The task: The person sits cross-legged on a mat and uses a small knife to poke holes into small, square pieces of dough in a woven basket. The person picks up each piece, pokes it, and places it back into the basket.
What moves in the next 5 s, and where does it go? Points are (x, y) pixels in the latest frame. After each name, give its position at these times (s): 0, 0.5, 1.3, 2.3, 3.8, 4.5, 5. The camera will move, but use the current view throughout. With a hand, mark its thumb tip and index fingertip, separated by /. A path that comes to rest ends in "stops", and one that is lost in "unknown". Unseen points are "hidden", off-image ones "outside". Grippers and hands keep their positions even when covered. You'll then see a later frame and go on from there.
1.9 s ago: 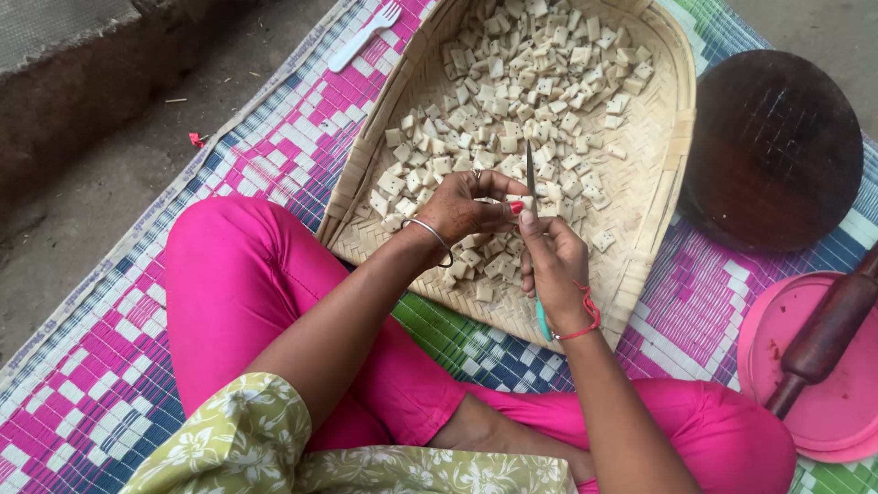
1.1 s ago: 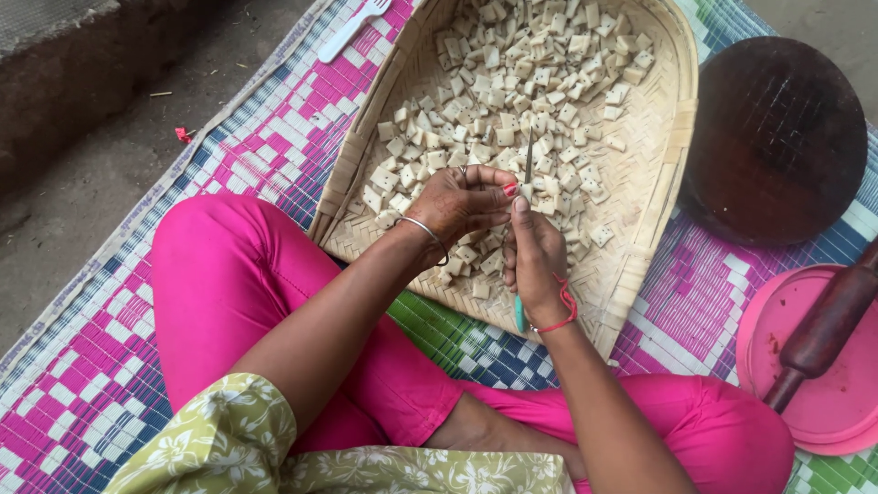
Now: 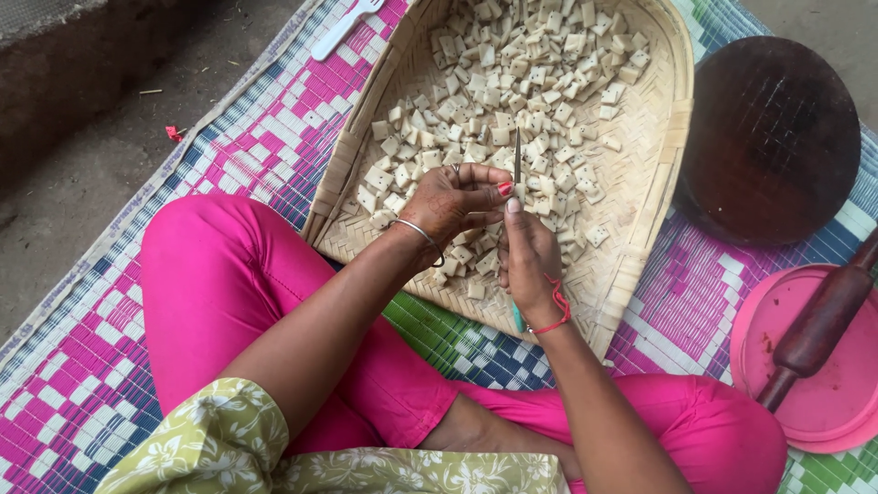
small knife with teal handle: (517, 228) (516, 229) (511, 234) (516, 237) (515, 244) (523, 245) (551, 242)
small square dough piece: (517, 191) (514, 192) (513, 193) (493, 207) hidden hidden hidden
left hand: (501, 195)/(503, 185) (501, 192)/(500, 185) (505, 193)/(514, 184) (495, 190)/(497, 185) (509, 200)/(503, 192) (479, 180)/(480, 173) (503, 196)/(484, 208)
right hand: (515, 203)/(487, 226) (515, 204)/(497, 240) (511, 206)/(478, 232) (529, 207)/(512, 246) (522, 208)/(496, 245) (531, 216)/(512, 250) (574, 200)/(537, 234)

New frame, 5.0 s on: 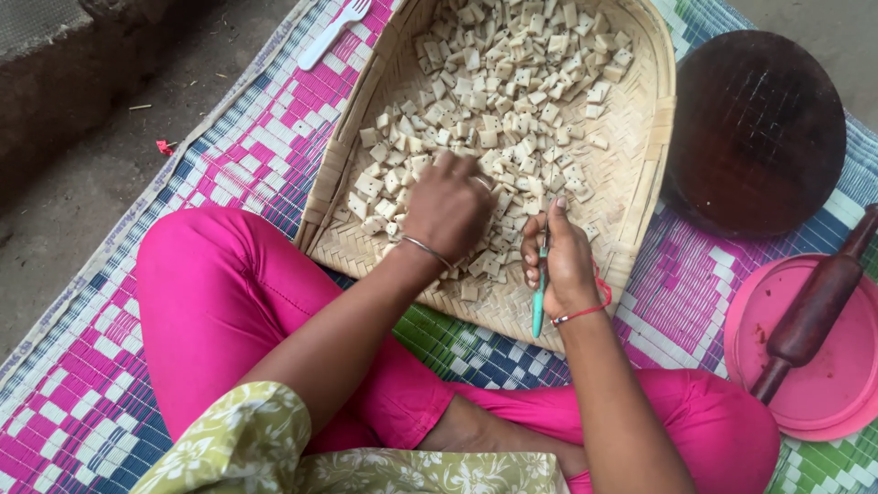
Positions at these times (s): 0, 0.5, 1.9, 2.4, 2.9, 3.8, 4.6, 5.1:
small knife with teal handle: (543, 240) (539, 239) (550, 232) (531, 236) (529, 234) (525, 235) stops
left hand: (495, 196)/(476, 209) (495, 217)/(487, 216) (516, 190)/(516, 182) (510, 199)/(516, 185) (510, 198)/(517, 186) (508, 200)/(511, 188) (489, 197)/(483, 157) (479, 178)/(476, 174)
right hand: (564, 198)/(530, 233) (557, 198)/(524, 236) (545, 194)/(532, 228) (531, 198)/(518, 241) (535, 197)/(518, 238) (534, 195)/(527, 242) (539, 205)/(511, 245) (538, 203)/(510, 248)

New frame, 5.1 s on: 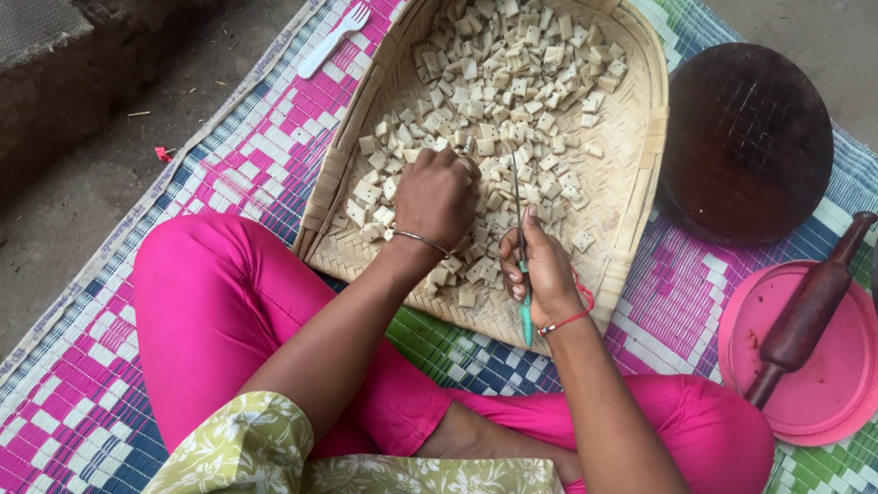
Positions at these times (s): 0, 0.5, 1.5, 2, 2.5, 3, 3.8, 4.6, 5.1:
small knife with teal handle: (521, 247) (530, 243) (564, 236) (562, 240) (560, 241) (512, 258) (549, 227) (620, 197) (651, 235)
left hand: (475, 185)/(473, 181) (474, 176)/(481, 165) (469, 216)/(474, 195) (454, 218)/(444, 219) (467, 235)/(450, 224) (463, 205)/(471, 195) (440, 136)/(453, 122) (370, 117)/(353, 106) (345, 125)/(330, 150)
right hand: (534, 209)/(506, 254) (541, 205)/(512, 243) (552, 216)/(548, 215) (551, 214)/(548, 217) (549, 218)/(545, 221) (493, 232)/(491, 235) (532, 209)/(523, 219) (610, 222)/(626, 200) (609, 247)/(635, 243)

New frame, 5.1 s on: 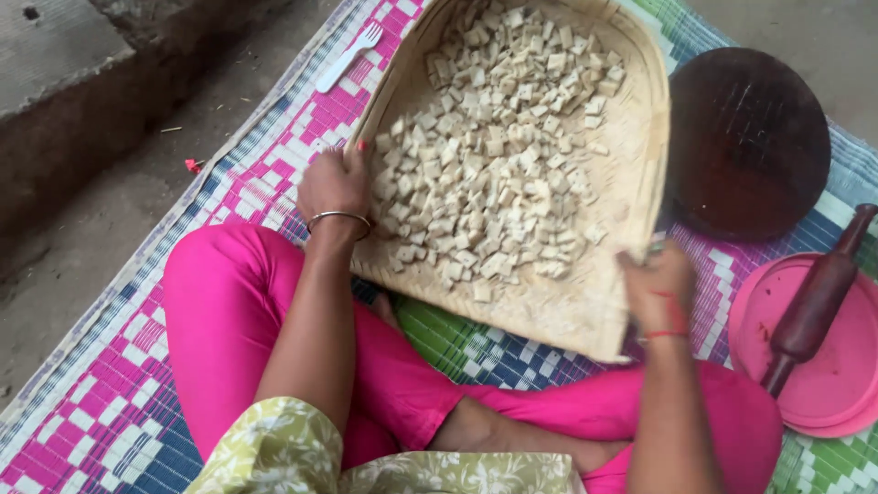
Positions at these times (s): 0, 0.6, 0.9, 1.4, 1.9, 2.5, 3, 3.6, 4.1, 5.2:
small knife with teal handle: (657, 240) (636, 244) (648, 223) (620, 205) (612, 206) (594, 221) (606, 215) (602, 222) (607, 217) (577, 244)
woven bamboo basket of dough pieces: (510, 165) (518, 155) (513, 162) (525, 154) stops
left hand: (361, 144)/(347, 168) (376, 151)/(373, 118) (366, 162)/(361, 140) (502, 172)/(501, 173) (492, 179)/(492, 183) (510, 153)/(509, 149) (557, 218)/(565, 211) (548, 198)/(543, 209) (554, 221)/(564, 203) (549, 202)/(553, 198)
right hand: (617, 254)/(642, 249) (613, 257)/(637, 256) (631, 238)/(652, 228) (620, 238)/(632, 199) (611, 238)/(620, 209) (581, 219)/(582, 206) (568, 217)/(573, 210) (561, 226)/(574, 211) (565, 226)/(577, 216) (577, 215)/(555, 232)

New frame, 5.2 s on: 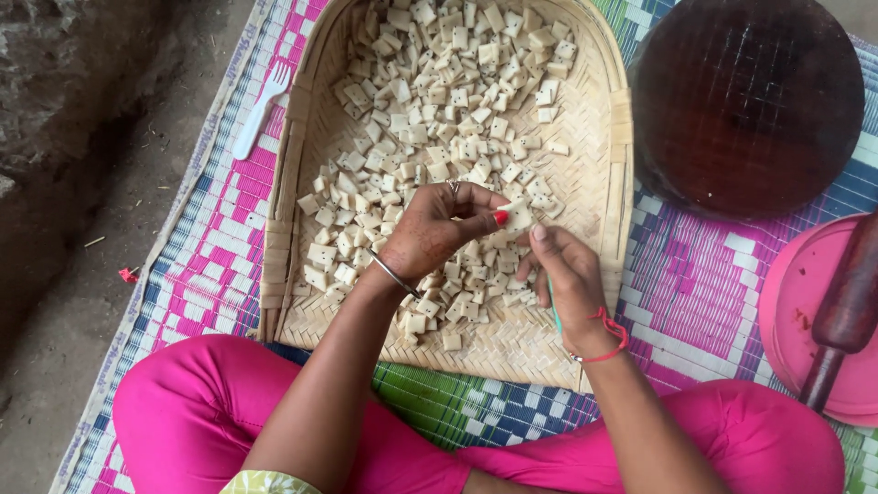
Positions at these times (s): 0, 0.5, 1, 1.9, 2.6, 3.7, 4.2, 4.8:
small knife with teal handle: (546, 261) (528, 243) (526, 257) (532, 254) (533, 253) (528, 243) (534, 250) (536, 238)
left hand: (501, 220)/(506, 210) (501, 235)/(506, 223) (502, 229)/(506, 207) (506, 230)/(510, 225) (500, 227)/(504, 217) (506, 235)/(509, 223) (481, 214)/(489, 206) (433, 178)/(434, 154)
right hand: (537, 230)/(520, 246) (524, 234)/(518, 271) (517, 239)/(521, 283) (530, 234)/(523, 278) (545, 224)/(519, 271) (535, 230)/(511, 266) (540, 222)/(526, 268) (552, 215)/(528, 265)

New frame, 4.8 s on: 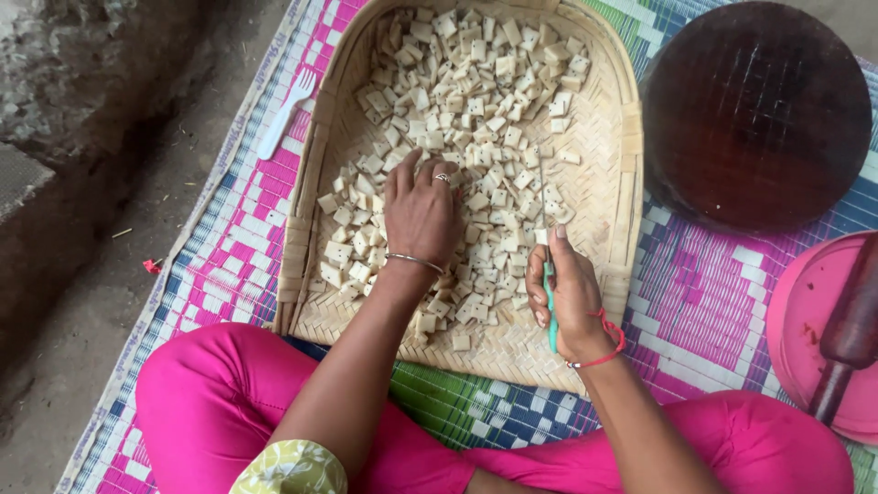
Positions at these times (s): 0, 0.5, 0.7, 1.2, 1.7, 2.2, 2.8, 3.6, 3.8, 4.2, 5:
small knife with teal handle: (546, 250) (544, 245) (537, 247) (537, 253) (532, 264) (531, 266) (524, 256) (531, 261) (529, 260) (528, 264) (570, 248)
small square dough piece: hidden hidden hidden (491, 179) (526, 226) (525, 229) (519, 226) hidden hidden hidden hidden
left hand: (448, 189)/(451, 167) (459, 184)/(463, 170) (458, 167)/(459, 156) (476, 184)/(482, 172) (517, 221)/(526, 211) (520, 220)/(510, 197) (525, 224)/(514, 200) (470, 218)/(496, 192) (470, 204)/(486, 184) (440, 190)/(451, 165) (538, 258)/(532, 213)
right hand: (562, 228)/(537, 275) (522, 244)/(537, 281) (529, 239)/(535, 285) (548, 232)/(521, 277) (532, 235)/(518, 279) (527, 236)/(524, 281) (528, 236)/(526, 282) (538, 245)/(515, 267) (543, 238)/(512, 266) (537, 235)/(511, 275) (575, 224)/(550, 254)

